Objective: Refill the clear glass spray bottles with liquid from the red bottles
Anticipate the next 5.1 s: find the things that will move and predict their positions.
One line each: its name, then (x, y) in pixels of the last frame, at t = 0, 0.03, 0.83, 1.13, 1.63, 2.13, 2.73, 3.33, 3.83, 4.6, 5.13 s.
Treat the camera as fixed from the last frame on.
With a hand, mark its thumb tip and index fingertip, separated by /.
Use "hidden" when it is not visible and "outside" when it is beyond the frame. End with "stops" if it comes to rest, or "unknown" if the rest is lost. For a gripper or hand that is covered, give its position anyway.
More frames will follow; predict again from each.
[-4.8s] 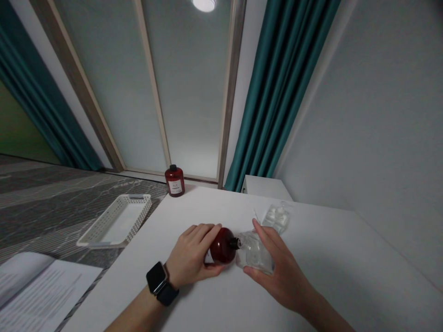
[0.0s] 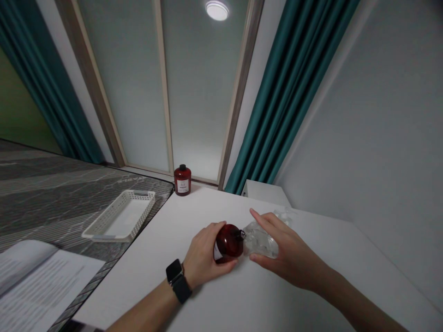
left hand: (233, 259)/(228, 224) (233, 259)/(228, 224) (234, 261)/(228, 226) (234, 260)/(228, 226) (234, 261)/(229, 225) (234, 261)/(229, 226) (235, 262)/(230, 226) (236, 265)/(230, 227) (237, 265)/(230, 227) stops

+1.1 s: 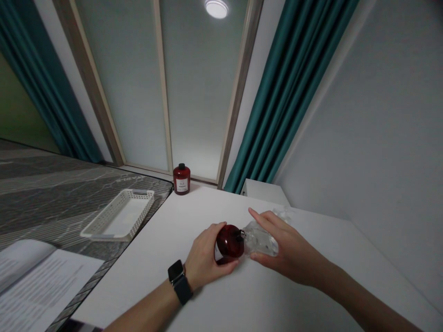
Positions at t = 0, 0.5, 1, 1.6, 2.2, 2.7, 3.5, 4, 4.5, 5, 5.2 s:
left hand: (233, 259)/(228, 225) (233, 260)/(228, 225) (233, 261)/(229, 225) (234, 261)/(229, 225) (235, 264)/(229, 226) (236, 264)/(230, 227) (236, 266)/(230, 228) (236, 267)/(231, 228) stops

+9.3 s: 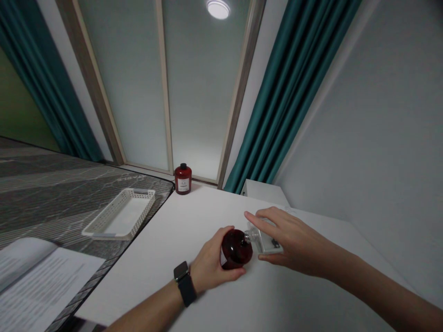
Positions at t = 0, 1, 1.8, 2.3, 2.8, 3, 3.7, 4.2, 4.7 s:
right hand: (262, 252)/(243, 217) (263, 252)/(244, 218) (262, 250)/(249, 220) (261, 250)/(252, 223) stops

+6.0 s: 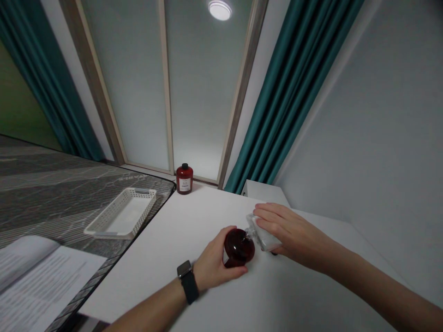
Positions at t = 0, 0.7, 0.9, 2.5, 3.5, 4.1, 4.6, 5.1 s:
red bottle with white label: (239, 248) (241, 248) (244, 247) (245, 252) (262, 245) stops
clear square glass spray bottle: (265, 233) (270, 231) (272, 224) (240, 201) (266, 205) stops
left hand: (244, 271)/(237, 229) (245, 271)/(238, 228) (248, 270)/(240, 228) (235, 199)/(236, 192) (263, 210)/(258, 190) (260, 216)/(255, 190) (260, 216)/(260, 196) (261, 218)/(263, 197)
right hand: (266, 244)/(251, 226) (265, 242)/(261, 220) (265, 235)/(269, 207) (242, 261)/(250, 230) (278, 215)/(280, 200) (275, 216)/(277, 197) (280, 215)/(276, 198) (279, 210)/(271, 196)

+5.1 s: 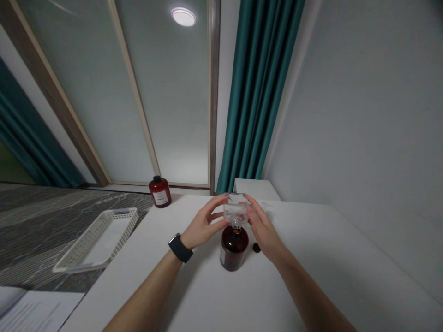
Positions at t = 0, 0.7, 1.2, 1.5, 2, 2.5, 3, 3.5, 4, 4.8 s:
right hand: (248, 208)/(243, 195) (247, 210)/(244, 195) (247, 211)/(246, 194) (247, 212)/(245, 194) (247, 213)/(245, 193) (247, 214)/(246, 194) (248, 215)/(247, 196) (248, 216)/(247, 199) (248, 217)/(249, 202) (249, 217)/(250, 202)

